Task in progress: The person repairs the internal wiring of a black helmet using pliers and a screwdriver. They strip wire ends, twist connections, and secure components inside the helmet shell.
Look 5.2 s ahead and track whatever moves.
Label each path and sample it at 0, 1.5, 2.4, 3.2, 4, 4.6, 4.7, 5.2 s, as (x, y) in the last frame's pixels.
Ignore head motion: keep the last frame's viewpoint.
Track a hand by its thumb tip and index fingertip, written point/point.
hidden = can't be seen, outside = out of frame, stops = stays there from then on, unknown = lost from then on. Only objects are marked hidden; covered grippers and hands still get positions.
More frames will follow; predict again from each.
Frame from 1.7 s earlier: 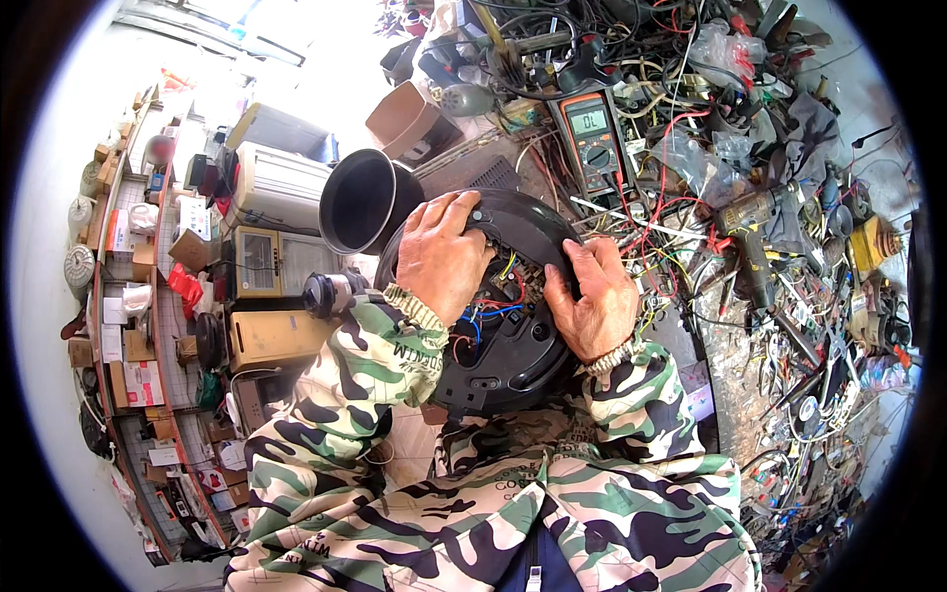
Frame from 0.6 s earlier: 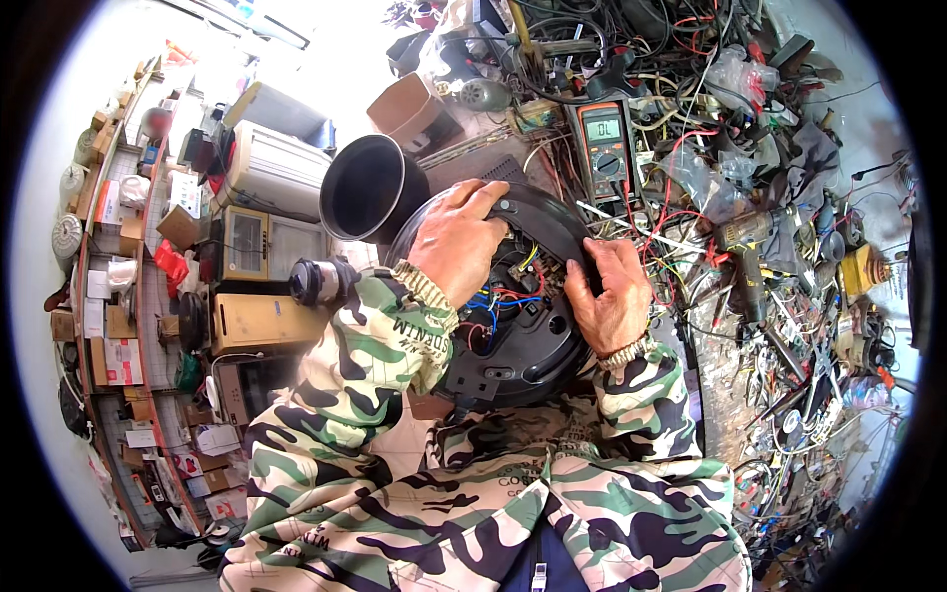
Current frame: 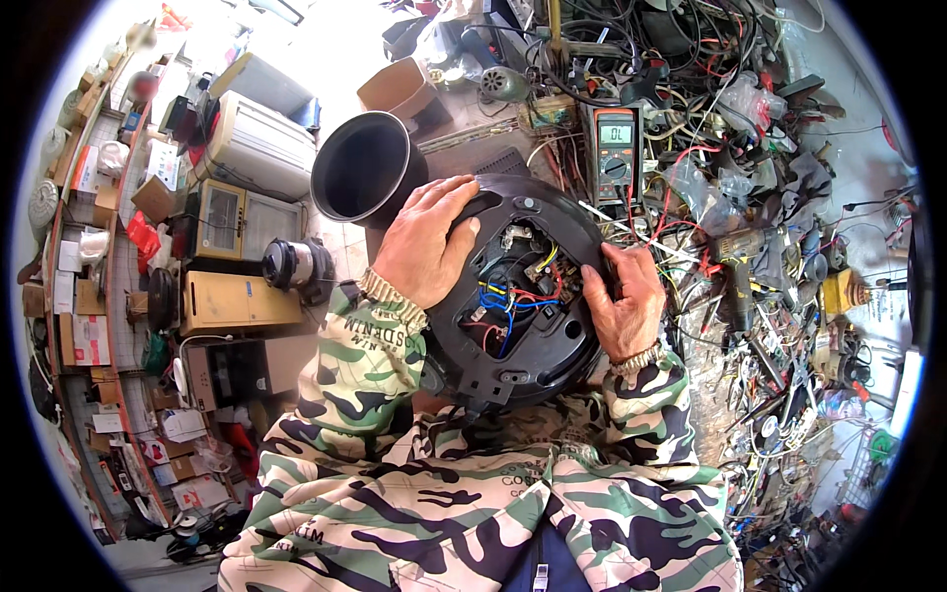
red-handled screwdriver: hidden (540, 204) (552, 218) (556, 227) (559, 242) (558, 221) (592, 196) (627, 305)
right hand: (587, 271)/(607, 245) (589, 111)/(553, 126) (575, 229)/(591, 208) (589, 233)/(598, 220) (587, 240)/(598, 232) (576, 224)/(598, 213) (604, 215)/(641, 209) (593, 320)/(606, 317)

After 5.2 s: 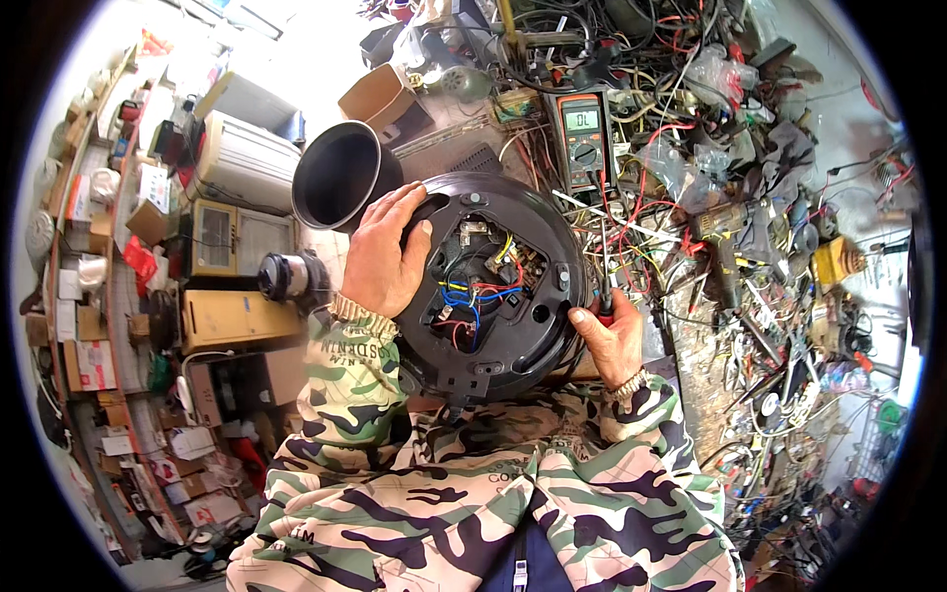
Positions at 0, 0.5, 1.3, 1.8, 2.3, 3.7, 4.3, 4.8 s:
round black appliance shell with exposed wiring: (485, 286) (475, 284) (545, 286) (552, 288) (510, 287) (524, 287) (532, 277) (525, 276)
red-handled screwdriver: (605, 293) (596, 292) (642, 288) (639, 295) (617, 297) (631, 286) (633, 241) (634, 242)
left hand: (423, 225)/(420, 188) (389, 234)/(390, 198) (504, 238)/(468, 182) (523, 239)/(493, 181) (429, 238)/(419, 192) (456, 237)/(435, 192) (466, 203)/(447, 170) (438, 200)/(439, 170)
right hand: (569, 311)/(585, 307) (559, 304)/(579, 295) (627, 292)/(614, 291) (623, 298)/(610, 296) (590, 301)/(595, 309) (611, 292)/(606, 282) (626, 251)/(612, 263) (619, 242)/(605, 254)

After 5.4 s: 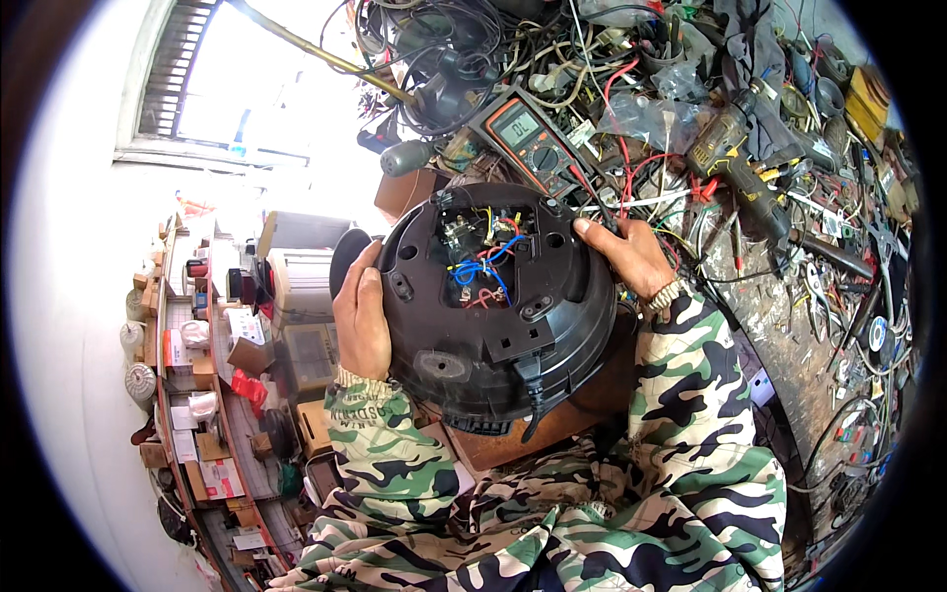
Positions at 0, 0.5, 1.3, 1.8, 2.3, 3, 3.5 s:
round black appliance shell with exposed wiring: (496, 300) (516, 289) (519, 285) (517, 290) (516, 290) (514, 293) (493, 304)
left hand: (367, 270)/(378, 244) (383, 251)/(392, 228) (385, 246)/(397, 223) (384, 256)/(393, 233) (383, 259)/(392, 237) (384, 265)/(391, 239) (379, 296)/(382, 260)
right hand: (579, 224)/(596, 237) (597, 214)/(603, 233) (598, 211)/(599, 229) (597, 214)/(600, 233) (598, 215)/(605, 234) (598, 226)/(604, 237) (589, 245)/(607, 262)

